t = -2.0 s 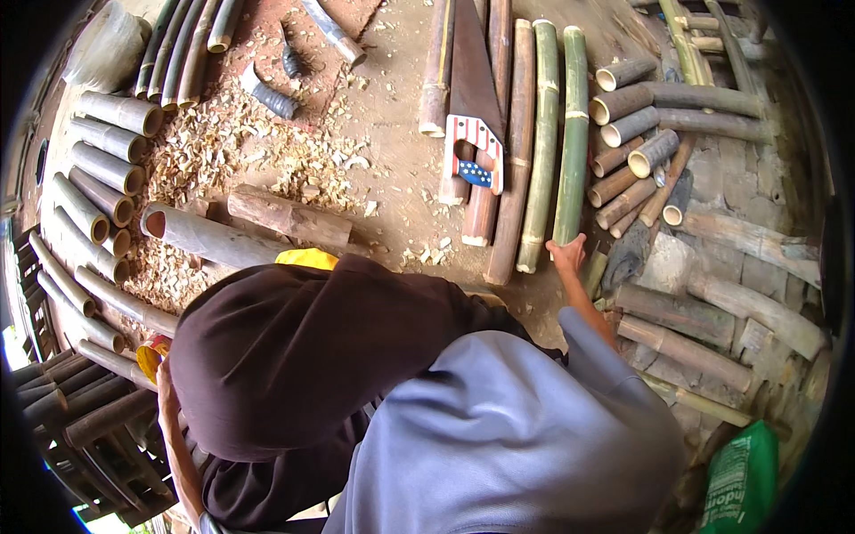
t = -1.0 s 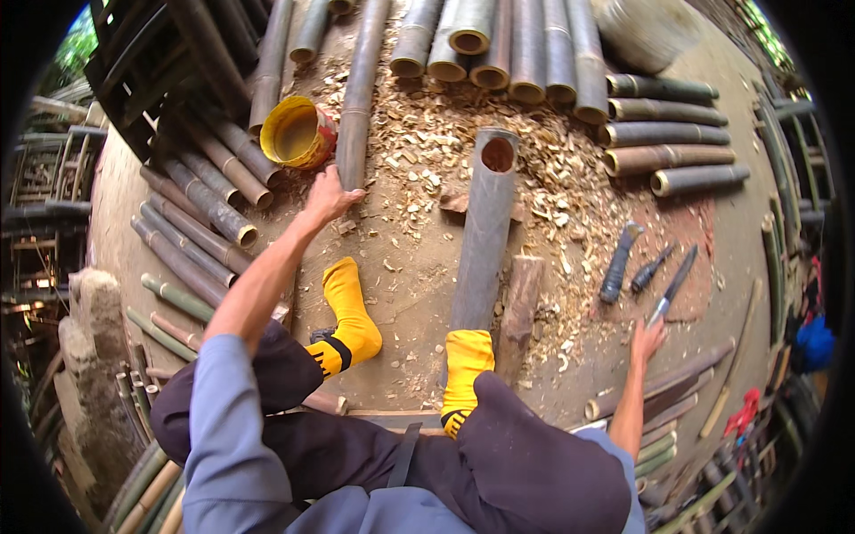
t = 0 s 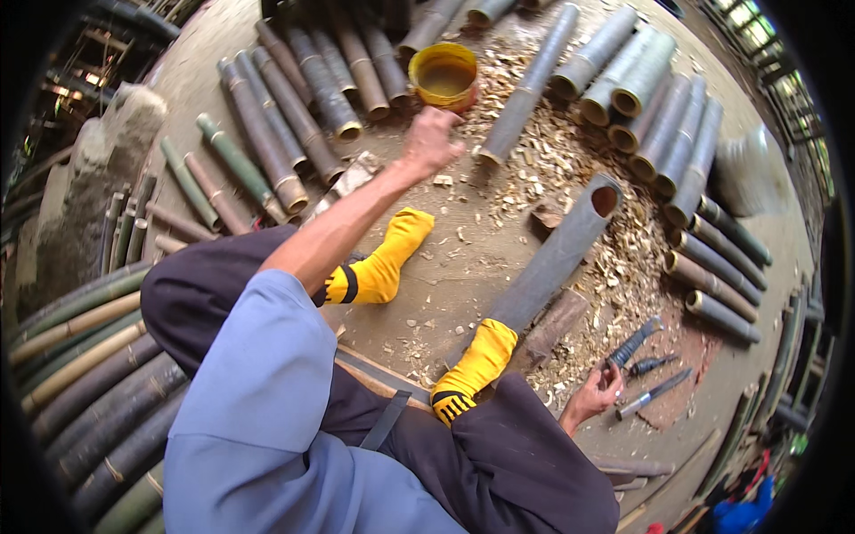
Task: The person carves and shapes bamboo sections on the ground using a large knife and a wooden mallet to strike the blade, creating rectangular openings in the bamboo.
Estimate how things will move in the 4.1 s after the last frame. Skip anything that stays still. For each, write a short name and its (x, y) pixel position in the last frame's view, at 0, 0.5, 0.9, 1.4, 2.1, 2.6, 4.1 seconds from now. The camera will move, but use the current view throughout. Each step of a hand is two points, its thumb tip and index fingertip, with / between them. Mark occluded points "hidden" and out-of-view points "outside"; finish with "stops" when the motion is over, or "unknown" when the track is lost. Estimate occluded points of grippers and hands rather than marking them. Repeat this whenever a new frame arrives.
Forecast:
thick brown bamboo tube: (297, 115) (297, 115) hidden hidden (280, 119) (288, 121) (392, 196)
left hand: (459, 143)/(455, 119) (353, 118)/(343, 128) (322, 109)/(306, 105) (397, 131)/(399, 112) (325, 191)/(316, 171) (328, 155)/(333, 161) (359, 162)/(384, 161)
right hand: (601, 370)/(614, 365) (569, 392)/(582, 382) (535, 453)/(554, 454) (504, 484)/(519, 492) (560, 386)/(570, 376) (548, 382)/(556, 367) (471, 346)/(496, 299)

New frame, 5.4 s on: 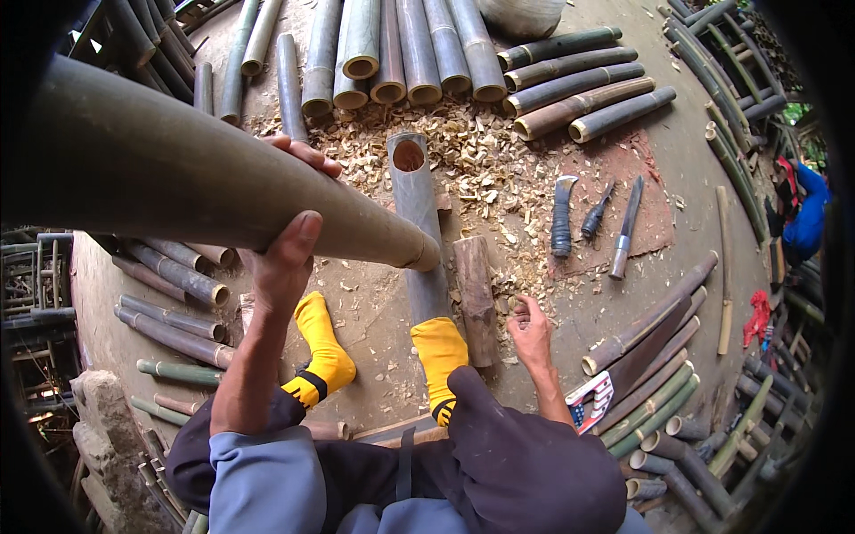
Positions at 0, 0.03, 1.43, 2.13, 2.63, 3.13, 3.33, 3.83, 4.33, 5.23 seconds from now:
long knife with grey handle: (628, 227) (628, 227) (628, 227) (628, 227) (628, 227) (628, 227) (628, 227) (641, 225) (575, 188) (537, 281)
thick brown bamboo tube: (267, 194) (265, 197) (360, 303) (363, 299) (375, 302) (384, 303) (387, 306) (366, 264) (351, 296) (364, 296)
left hand: (313, 218)/(282, 136) (312, 221)/(281, 140) (377, 438)/(288, 346) (378, 426)/(283, 328) (392, 424)/(293, 329) (401, 423)/(298, 322) (397, 423)/(301, 317) (387, 410)/(301, 313) (386, 410)/(298, 313) (386, 417)/(298, 313)
right hand: (510, 320)/(520, 298) (507, 320)/(516, 298) (438, 304)/(444, 269) (437, 304)/(443, 269) (436, 306)/(443, 272) (441, 301)/(445, 270) (535, 272)/(542, 254) (620, 260)/(639, 238) (583, 274)/(587, 245) (576, 284)/(586, 268)

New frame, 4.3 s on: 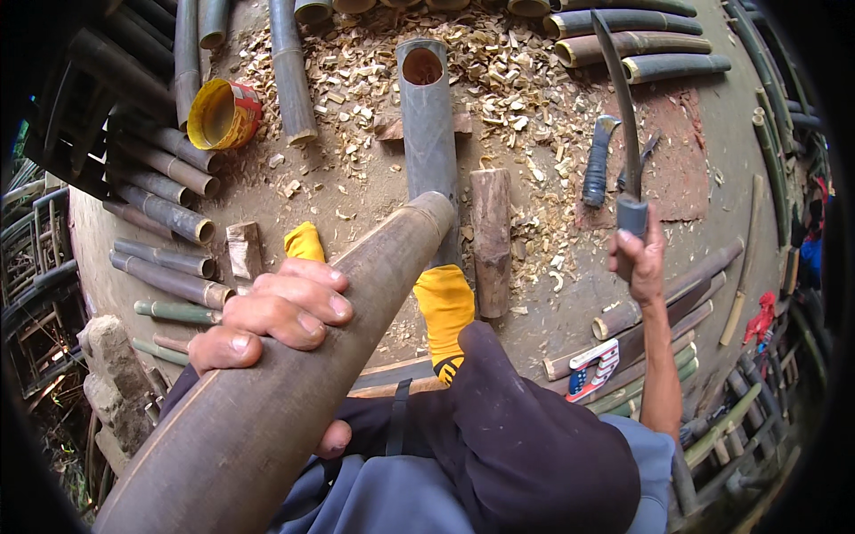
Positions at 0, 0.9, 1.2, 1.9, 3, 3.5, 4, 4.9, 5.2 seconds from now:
long knife with grey handle: (631, 140) (569, 234) (546, 246) (532, 242) (503, 233) (509, 91) (187, 145) (292, 175) (355, 185)
wooden log mallet: (492, 242) (492, 242) (492, 242) (492, 242) (492, 242) (492, 242) (501, 229) (521, 227) (497, 224)
thick brown bamboo tube: (310, 354) (337, 350) (358, 361) (288, 102) (289, 56) stops
blue-grey bamboo tube: (290, 69) (290, 69) (290, 69) (290, 69) (263, 70) (259, 50) stops
left hand: (377, 433)/(245, 339) (375, 441)/(243, 344) (371, 445)/(251, 332) (379, 195)/(359, 177) (291, 130)/(287, 137) (404, 119)/(396, 87) (199, 200)/(183, 193) (269, 202)/(265, 191) (341, 190)/(321, 190)
right hand: (622, 243)/(631, 208) (608, 247)/(622, 232) (581, 258)/(597, 242) (543, 294)/(550, 296) (527, 297)/(538, 300) (526, 232)/(574, 178) (485, 283)/(524, 249) (496, 255)/(551, 205) (480, 256)/(525, 190)

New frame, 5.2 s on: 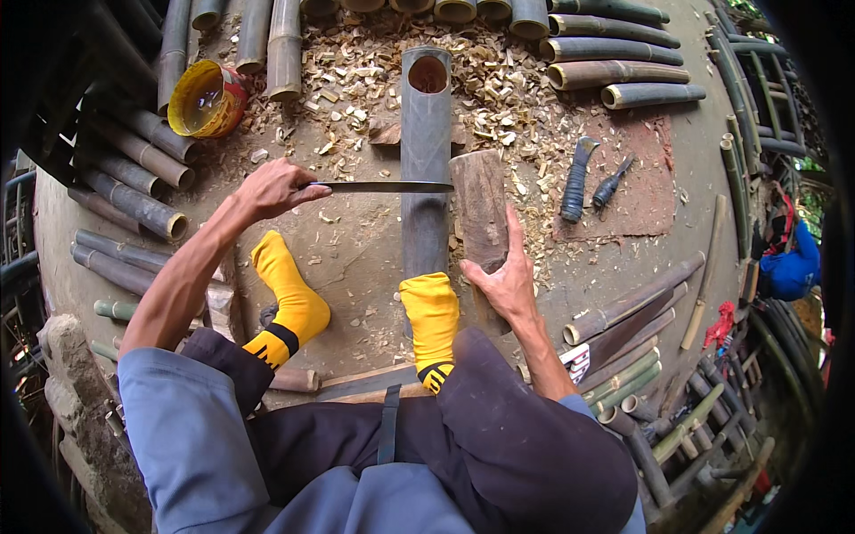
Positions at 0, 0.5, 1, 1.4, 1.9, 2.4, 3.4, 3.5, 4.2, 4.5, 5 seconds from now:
long knife with grey handle: (367, 187) (369, 190) (363, 187) (380, 190) (362, 198) (364, 207) (370, 251) (370, 251) (367, 239) (367, 234) (375, 232)
wooden log mallet: (486, 234) (481, 232) (462, 211) (578, 114) (463, 193) (526, 237) (484, 272) (483, 272) (439, 296) (436, 275) (429, 346)
left hand: (325, 193)/(302, 192) (326, 194)/(303, 193) (333, 194)/(301, 193) (333, 197)/(298, 197) (332, 203)/(302, 201) (299, 239)/(294, 229) (299, 249)/(297, 239) (299, 248)/(297, 238) (294, 232)/(298, 221) (296, 228)/(300, 218) (301, 222)/(304, 213)
right hand: (467, 264)/(513, 201) (468, 267)/(509, 206) (467, 225)/(487, 179) (516, 179)/(524, 121) (465, 237)/(471, 193) (511, 267)/(527, 221) (472, 310)/(506, 270) (472, 309)/(505, 270) (480, 316)/(447, 281) (469, 302)/(442, 258) (466, 309)/(439, 282)

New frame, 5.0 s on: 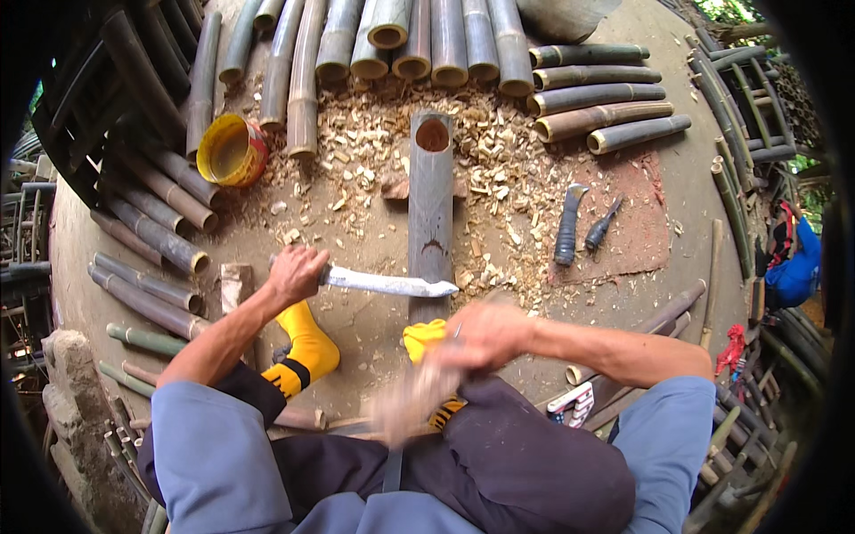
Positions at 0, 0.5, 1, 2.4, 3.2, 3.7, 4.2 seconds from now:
long knife with grey handle: (381, 283) (378, 275) (370, 281) (372, 234) (372, 241) (368, 250) (377, 263)
wooden log mallet: (427, 380) (420, 329) (461, 318) (529, 233) (459, 192) (458, 247) (504, 333)
left hand: (313, 272)/(317, 264) (318, 267)/(318, 260) (318, 277)/(320, 266) (311, 242)/(305, 231) (312, 244)/(310, 235) (316, 257)/(314, 245) (322, 283)/(322, 272)
right hand: (462, 348)/(436, 322) (459, 351)/(439, 313) (467, 369)/(493, 308) (501, 286)/(572, 210) (462, 227)/(474, 131) (454, 284)/(485, 217) (493, 347)/(508, 328)

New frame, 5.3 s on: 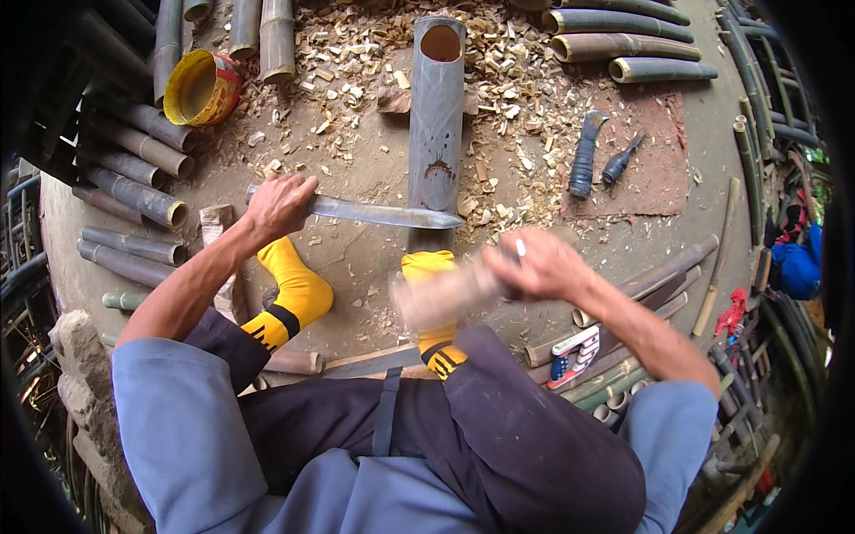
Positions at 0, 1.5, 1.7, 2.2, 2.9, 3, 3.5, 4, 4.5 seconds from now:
long knife with grey handle: (374, 214) (288, 116) (374, 156) stops
wooden log mallet: (461, 288) (561, 225) (522, 219) (507, 210) (503, 209) (502, 209) (503, 210) (485, 170) (480, 141)
left hand: (299, 206)/(303, 194) (295, 140)/(293, 128) (301, 170)/(295, 157) (301, 159)/(295, 150) (299, 161)/(292, 150) (299, 162)/(293, 151) (302, 164)/(295, 151) stops
right hand: (507, 274)/(491, 239) (537, 251)/(581, 206) (506, 248)/(553, 183) (496, 239)/(540, 174) (496, 241)/(536, 173) (496, 241)/(534, 175) (496, 240)/(537, 174) (484, 198)/(506, 117) (485, 170)/(503, 76)

